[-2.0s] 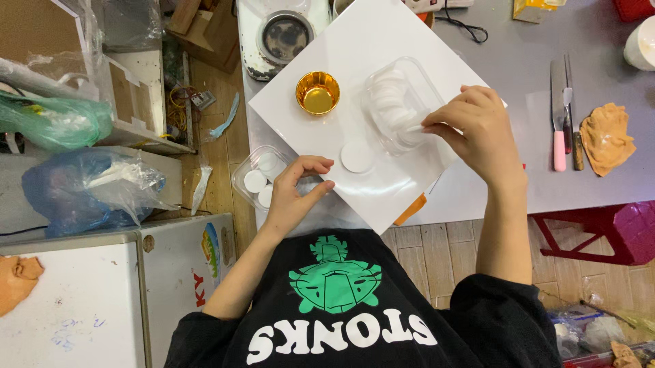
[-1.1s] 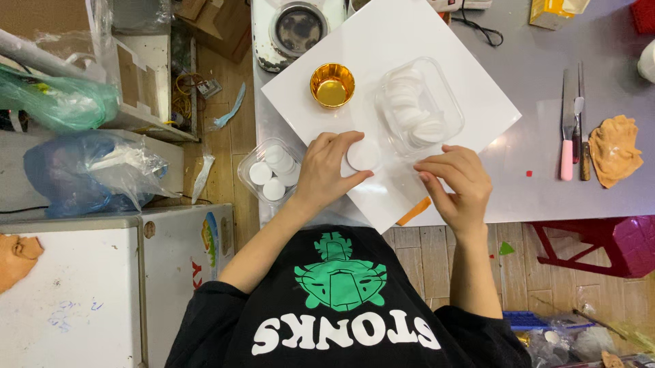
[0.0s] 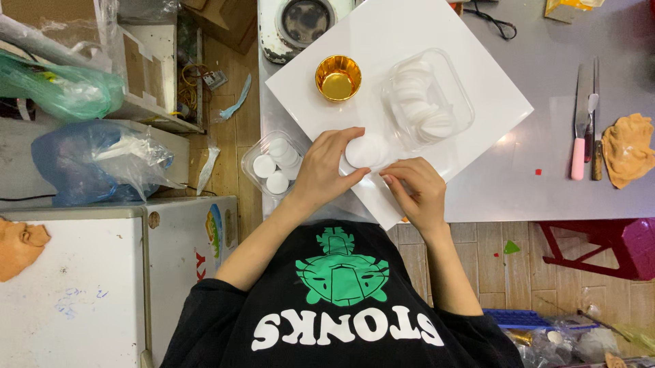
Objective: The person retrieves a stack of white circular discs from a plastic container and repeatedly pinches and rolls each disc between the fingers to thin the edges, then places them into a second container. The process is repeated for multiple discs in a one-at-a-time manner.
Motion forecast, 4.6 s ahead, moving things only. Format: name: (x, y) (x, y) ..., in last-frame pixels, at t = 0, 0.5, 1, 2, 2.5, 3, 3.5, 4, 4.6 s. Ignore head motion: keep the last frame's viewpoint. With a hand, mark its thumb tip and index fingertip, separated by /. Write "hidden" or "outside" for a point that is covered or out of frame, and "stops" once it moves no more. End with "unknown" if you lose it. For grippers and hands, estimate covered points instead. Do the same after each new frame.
white round disc: (360, 152) (370, 172) (367, 178) (370, 204) (372, 206) (368, 170) (369, 168) (353, 181) (348, 177)
left hand: (364, 170)/(360, 130) (375, 185)/(371, 155) (362, 183)/(353, 176) (366, 217)/(361, 207) (365, 217)/(365, 207) (357, 180)/(343, 151) (353, 175)/(342, 147) (352, 186)/(353, 159) (346, 173)/(334, 171)
right hand: (386, 175)/(386, 172) (385, 177)/(387, 173) (380, 187)/(394, 181) (383, 215)/(364, 187) (384, 212)/(370, 194) (365, 187)/(367, 171) (363, 181)/(364, 176) (351, 190)/(358, 187) (351, 179)/(356, 175)

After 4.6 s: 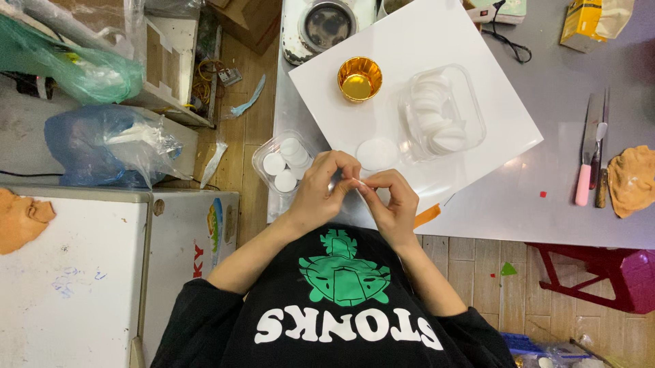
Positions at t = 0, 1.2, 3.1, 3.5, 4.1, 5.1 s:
white round disc: (358, 183) (364, 186) (426, 144) (427, 151) stops
white round disc: (377, 154) (377, 154) (377, 154) (377, 154) (354, 144) (354, 151)
right hand: (361, 186)/(366, 182) (371, 186)/(379, 186) (434, 148)/(436, 142) (428, 155)/(437, 146) (435, 175)/(440, 171) (375, 189)/(377, 181)

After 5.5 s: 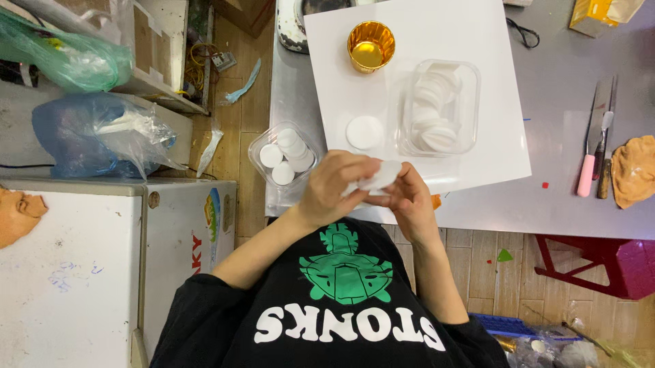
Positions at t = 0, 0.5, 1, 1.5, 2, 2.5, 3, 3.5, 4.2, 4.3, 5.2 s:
white round disc: (380, 176) (379, 197) (381, 202) (383, 198) (382, 200) (379, 178) (378, 179) (362, 189) (354, 186) (350, 188) (372, 174)
left hand: (370, 182)/(370, 162) (378, 217)/(370, 199) (375, 220)/(376, 200) (376, 224)/(380, 197) (376, 217)/(378, 200) (369, 188)/(370, 168) (364, 181)/(365, 167) (363, 198)/(374, 175) (344, 186)/(342, 184) (341, 183)/(336, 187) (353, 177)/(339, 171)
right hand: (400, 198)/(386, 175) (394, 207)/(372, 178) (396, 203)/(377, 178) (402, 203)/(381, 180) (400, 206)/(382, 186) (379, 190)/(379, 178) (376, 188)/(376, 185) (364, 196)/(370, 195) (351, 188)/(358, 185) (353, 188)/(359, 184) (378, 174)/(380, 168)

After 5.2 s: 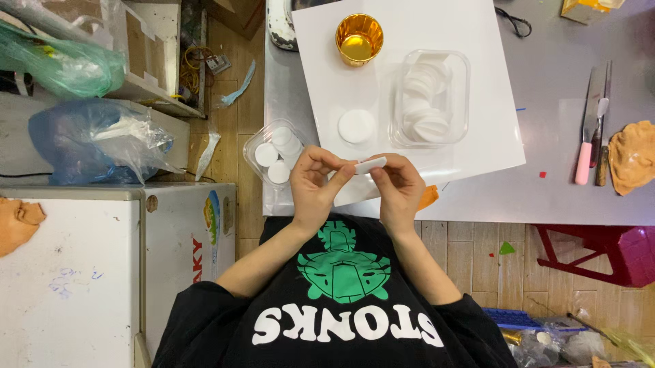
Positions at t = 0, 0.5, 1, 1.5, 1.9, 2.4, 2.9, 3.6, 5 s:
white round disc: (370, 165) (431, 126) (433, 134) stops
white round disc: (356, 126) (356, 126) (353, 125) (352, 129) (367, 172) (377, 201) (376, 200) (374, 197) (371, 176)
left hand: (352, 169)/(338, 164) (343, 152)/(336, 141) (357, 145)/(343, 96) (357, 148)/(335, 101) (365, 186)/(351, 154) (364, 219)/(357, 205) (369, 213)/(360, 204) (369, 209)/(361, 202) (361, 185)/(346, 163)
right hand: (377, 166)/(379, 160) (440, 127)/(448, 127) (466, 144)/(468, 138) (402, 168)/(403, 160) (377, 178)/(375, 178) (393, 205)/(370, 184) (389, 207)/(371, 183) (388, 203)/(377, 185) (370, 188)/(372, 180)

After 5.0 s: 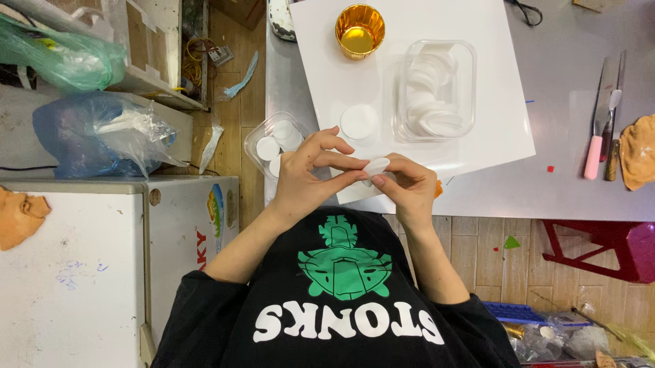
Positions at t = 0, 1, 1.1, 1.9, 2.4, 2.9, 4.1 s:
white round disc: (376, 167) (358, 172) (362, 169) (363, 176) (366, 176) (374, 171) (447, 127)
left hand: (365, 175)/(349, 153) (365, 172)/(370, 148) (366, 170)/(366, 146) (363, 172)/(356, 164) (361, 173)/(352, 168) (367, 174)/(351, 164) (360, 156)/(349, 102)
right hand: (374, 178)/(376, 170) (364, 177)/(369, 171) (366, 173)/(371, 170) (366, 175)/(371, 172) (362, 177)/(367, 170) (379, 174)/(383, 161) (460, 134)/(467, 125)

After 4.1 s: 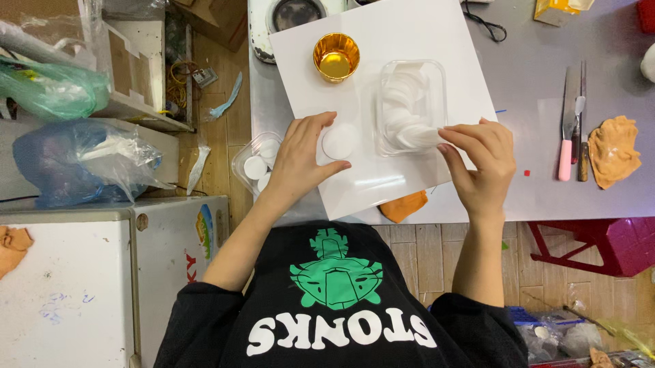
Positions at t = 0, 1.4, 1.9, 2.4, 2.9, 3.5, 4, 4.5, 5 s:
white round disc: (340, 141) hidden (349, 197) (355, 203) (351, 188) (353, 178) (355, 181) (339, 190) (344, 191)
left hand: (346, 167)/(333, 116) (360, 182)/(370, 157) (354, 207)/(345, 199) (349, 222)/(340, 210) (349, 202)/(341, 190) (346, 183)/(336, 170) (346, 186)/(332, 166) (339, 186)/(344, 170) (340, 185)/(339, 180)
right hand: (438, 141)/(443, 133) (392, 161)/(345, 150) (372, 192)/(354, 184) (369, 208)/(357, 183) (366, 198)/(360, 175) (357, 188)/(355, 180) (357, 187)/(354, 188) (341, 191)/(347, 190) (347, 189)/(349, 185)

